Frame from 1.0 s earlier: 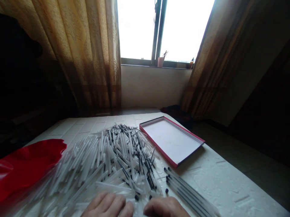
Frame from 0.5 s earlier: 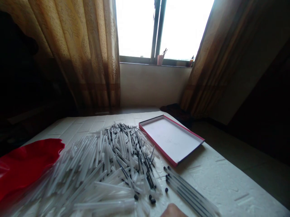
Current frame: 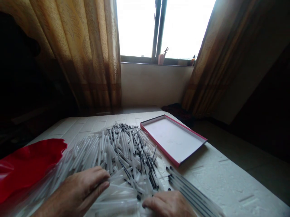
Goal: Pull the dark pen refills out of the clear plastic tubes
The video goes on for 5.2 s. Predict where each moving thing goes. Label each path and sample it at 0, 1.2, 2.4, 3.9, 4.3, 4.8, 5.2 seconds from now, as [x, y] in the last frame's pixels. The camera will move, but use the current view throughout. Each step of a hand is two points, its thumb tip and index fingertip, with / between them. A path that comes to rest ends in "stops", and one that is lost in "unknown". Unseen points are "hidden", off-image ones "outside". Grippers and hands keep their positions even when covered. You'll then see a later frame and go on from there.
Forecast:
clear plastic pen tube: hidden [117, 175] [143, 187] [137, 188] stops
left hand: [109, 180]/[108, 187] [113, 189]/[114, 193] [122, 200]/[128, 197] [122, 198]/[123, 194] [121, 193]/[119, 204] [122, 197]/[122, 199] [120, 194]/[121, 198]
right hand: [145, 214]/[146, 206] [187, 176]/[181, 177] [165, 176]/[158, 175] [161, 182]/[158, 176] [159, 185]/[158, 179] stops

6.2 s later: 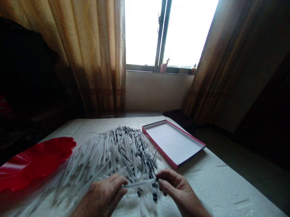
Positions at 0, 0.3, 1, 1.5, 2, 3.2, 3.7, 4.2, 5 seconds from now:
clear plastic pen tube: [138, 183] [136, 182] [135, 185] [115, 159] [127, 176] [140, 215] outside hidden hidden
left hand: [124, 190]/[126, 189] [121, 185]/[120, 191] [123, 185]/[119, 194] [107, 164]/[107, 163] [116, 179]/[117, 180] unknown
right hand: [156, 180]/[156, 177] [157, 179]/[155, 177] [155, 185]/[150, 186] [181, 156]/[181, 157] [157, 185]/[152, 186] outside outside [151, 208]/[153, 204] [176, 166]/[171, 165]

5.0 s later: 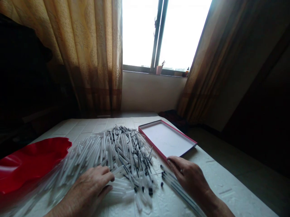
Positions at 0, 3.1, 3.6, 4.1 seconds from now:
clear plastic pen tube: [116, 172] [127, 200] stops
right hand: [170, 162]/[166, 162] [141, 202]/[137, 199] [143, 198]/[139, 196] [143, 195]/[140, 198]

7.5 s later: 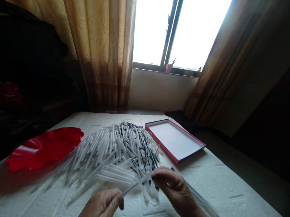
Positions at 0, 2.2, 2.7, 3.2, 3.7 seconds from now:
right hand: [155, 177]/[152, 178] [156, 172]/[152, 171] [139, 203]/[138, 210] [142, 196]/[143, 202] [147, 176]/[142, 172]

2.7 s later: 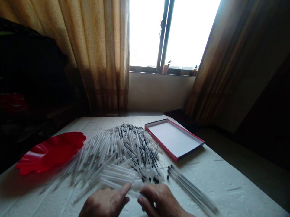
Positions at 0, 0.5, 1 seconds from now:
left hand: [123, 199]/[129, 186] [121, 198]/[121, 204] [107, 169]/[115, 162]
right hand: [140, 200]/[140, 207] [142, 192]/[144, 199] [147, 174]/[143, 171]

